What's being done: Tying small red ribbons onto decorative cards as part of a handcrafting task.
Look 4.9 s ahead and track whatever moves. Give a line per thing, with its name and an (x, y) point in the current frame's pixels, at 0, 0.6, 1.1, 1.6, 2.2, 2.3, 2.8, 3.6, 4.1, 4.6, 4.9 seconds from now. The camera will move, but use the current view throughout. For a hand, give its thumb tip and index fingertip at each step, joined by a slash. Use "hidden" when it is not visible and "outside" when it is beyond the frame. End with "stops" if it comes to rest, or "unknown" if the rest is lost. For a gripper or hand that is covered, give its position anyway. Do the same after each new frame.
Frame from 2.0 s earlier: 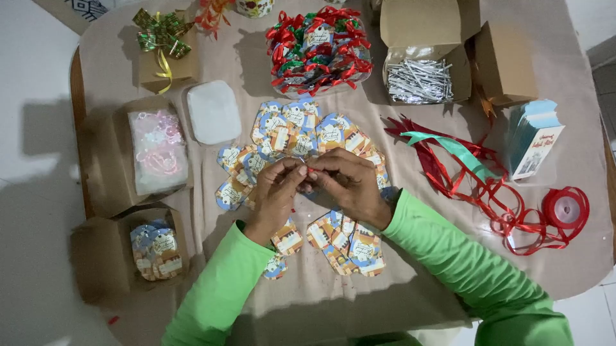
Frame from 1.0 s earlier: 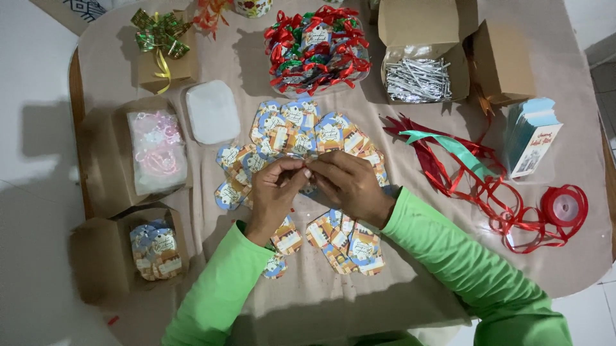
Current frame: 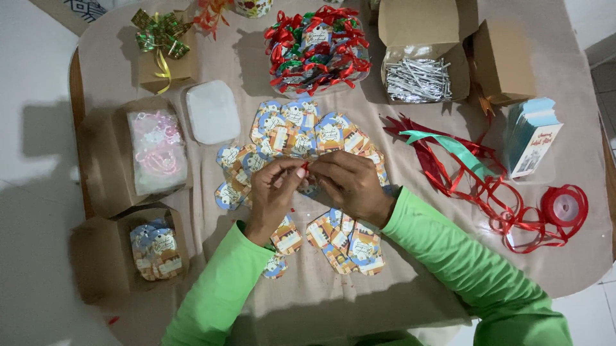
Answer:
small red ribbon: (305, 167) (304, 167) (306, 167) (307, 168) (317, 175) (315, 176) (309, 172) stops
silver twist tie: hidden hidden hidden hidden (326, 186) (323, 186) (310, 169) (316, 161) (313, 160) (308, 163) (309, 165)
left hand: (301, 169)/(306, 165) (302, 167)/(306, 169) (302, 166)/(305, 166) (303, 165)/(305, 162) (310, 173)/(318, 172) (307, 173)/(314, 170) (298, 170)/(305, 174) (303, 171)/(309, 167) (296, 166)/(302, 168) stops
right hand: (313, 169)/(307, 169) (311, 170)/(300, 163) (314, 168)/(302, 160) (316, 167)/(307, 164) (321, 180)/(318, 190) (318, 176)/(312, 185) (312, 172)/(306, 169) (311, 168)/(311, 176) (311, 172)/(307, 174) (310, 168)/(309, 165) (316, 165)/(312, 165)

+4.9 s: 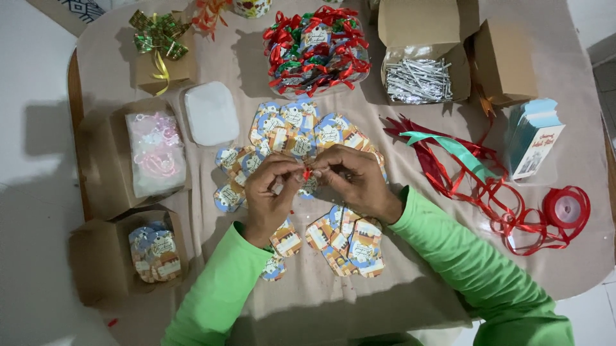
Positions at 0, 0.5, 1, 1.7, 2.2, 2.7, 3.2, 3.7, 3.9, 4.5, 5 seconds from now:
small red ribbon: (306, 174) (306, 171) (299, 160) (294, 156) (277, 152) (277, 152) (271, 157) (273, 156) (276, 155) (283, 157) (284, 158)
blue and orange decorative card: hidden hidden (329, 144) (329, 141) (334, 140) (313, 146) (314, 149) (302, 151) (300, 153) (301, 167) (299, 170)
silver twist tie: (309, 167) (309, 176) (304, 164) (299, 159) hidden hidden hidden (280, 153) (283, 154) (288, 156) (289, 155)
left hand: (299, 171)/(303, 166) (305, 176)/(309, 180) (295, 165)/(299, 165) (289, 163)/(295, 162) (274, 156)/(280, 155) (274, 155)/(279, 155) (269, 161)/(273, 161) (267, 160)/(272, 162) (270, 160)/(272, 162) (278, 162)/(277, 163) (281, 163)/(278, 161)
right hand: (317, 168)/(312, 167) (317, 176)/(307, 175) (344, 135)/(342, 125) (329, 160)/(338, 125) (343, 142)/(337, 127) (298, 165)/(313, 138) (331, 134)/(314, 119) (296, 164)/(299, 149) (294, 171)/(294, 150) (299, 179)/(302, 137) (301, 181)/(304, 137)

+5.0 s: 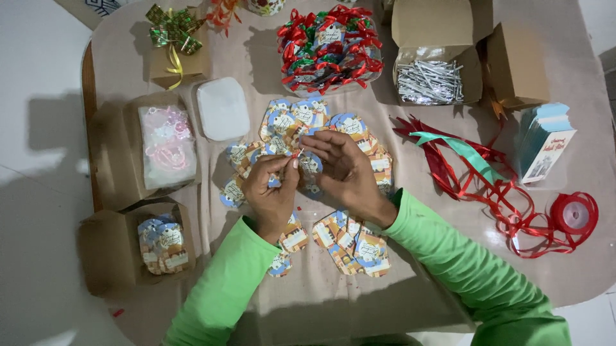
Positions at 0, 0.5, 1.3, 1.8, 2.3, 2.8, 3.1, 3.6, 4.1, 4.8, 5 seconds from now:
small red ribbon: (295, 154) (294, 153) (302, 162) (308, 161) (304, 164) (307, 166) (305, 163) (303, 164) (307, 166) stops
blue and orange decorative card: (311, 165) (309, 167) (313, 174) (315, 177) stops
silver twist tie: (300, 151) (299, 150) (309, 157) (311, 157) (310, 162) (311, 167) (310, 166) (310, 166) (310, 166) hidden hidden
left hand: (292, 158)/(290, 156) (287, 156)/(286, 155) (299, 161)/(300, 160) (309, 168)/(305, 160) (303, 165)/(303, 160) (304, 167)/(303, 163) (301, 166)/(299, 163) (300, 166)/(299, 165) (305, 166)/(305, 162) (308, 165)/(308, 165) (307, 165)/(308, 166)
right hand: (312, 177)/(316, 133) (318, 173)/(320, 131) (311, 170)/(319, 155) (316, 164)/(316, 159) (313, 169)/(307, 166) (313, 170)/(309, 159) (315, 166)/(314, 163) (314, 166)/(313, 167) (312, 165)/(316, 164) (317, 167)/(314, 167) (314, 170)/(313, 170)

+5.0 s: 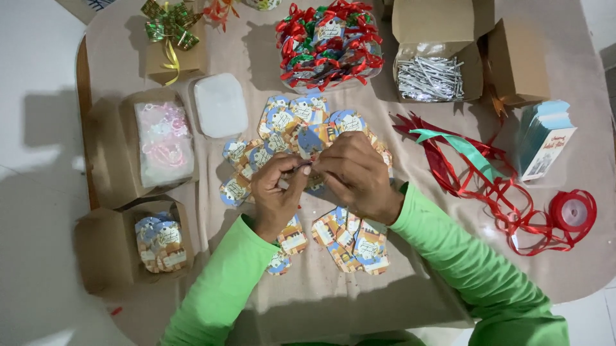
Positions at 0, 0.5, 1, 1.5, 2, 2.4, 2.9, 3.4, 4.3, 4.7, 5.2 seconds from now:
right hand: (314, 168)/(313, 167) (316, 178)/(311, 180) (314, 168)/(309, 170) (316, 159)/(320, 164) (316, 164)/(314, 167) (309, 164)/(310, 161) (311, 160)/(311, 163) (309, 167)/(308, 161) (313, 165)/(310, 160) (308, 166)/(310, 162) (311, 164)/(310, 168)

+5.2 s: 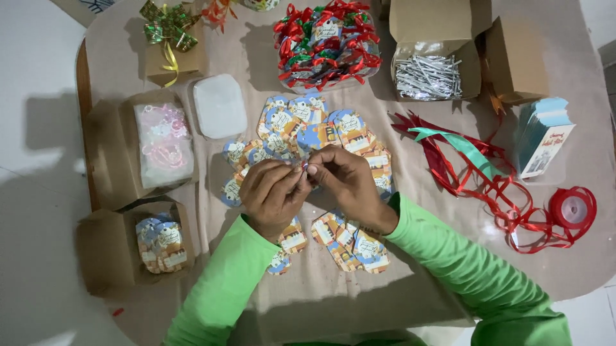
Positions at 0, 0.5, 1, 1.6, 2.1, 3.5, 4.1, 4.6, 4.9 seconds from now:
small red ribbon: (305, 165) (305, 162) (314, 154) (316, 164) (317, 165) (310, 169) (311, 166) (310, 163) (306, 163)
silver twist tie: (305, 164) (305, 160) (314, 150) (316, 156) (313, 159) (307, 162) (310, 164) hidden hidden
left hand: (300, 167)/(303, 167) (299, 166)/(304, 161) (316, 174)/(313, 153) (306, 161)/(311, 152) (308, 164)/(308, 164) (303, 164)/(301, 169) (309, 169)/(305, 170) (299, 161)/(297, 154) (293, 162)/(295, 149)
right hand: (310, 164)/(309, 167) (311, 168)/(303, 161) (319, 156)/(310, 149) (320, 152)/(312, 156) (318, 151)/(313, 161) (313, 164)/(305, 155) (315, 164)/(309, 160) (317, 161)/(308, 150) (315, 161)/(308, 142)

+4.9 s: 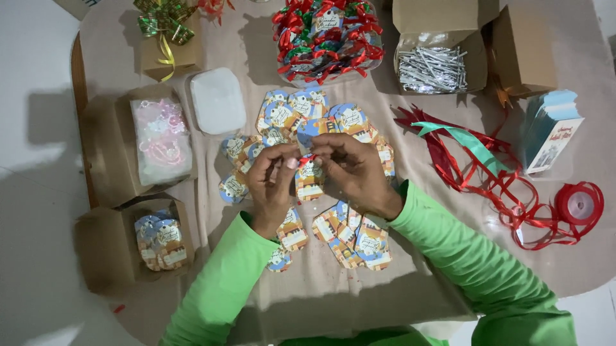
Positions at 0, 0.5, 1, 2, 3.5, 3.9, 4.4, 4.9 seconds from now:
small red ribbon: (306, 161) (312, 158) (352, 95) (336, 50) hidden hidden hidden hidden
blue and orange decorative card: (309, 180) (309, 176) (340, 109) (331, 59) hidden hidden hidden hidden
red ribbon strip: hidden hidden hidden hidden (465, 164) (432, 178) (344, 187) (352, 186)
left hand: (292, 159)/(295, 145) (303, 158)/(297, 148) (297, 157)/(297, 140) (304, 159)/(307, 149) (310, 158)/(313, 153) (322, 169)/(323, 160) (334, 186)/(330, 169) (324, 178)/(328, 174)
right hand: (315, 158)/(308, 139) (315, 165)/(307, 139) (363, 97)/(360, 82) (351, 44)/(337, 53) (460, 168)/(461, 162) (441, 186)/(445, 192) (356, 189)/(351, 192) (369, 196)/(365, 195)

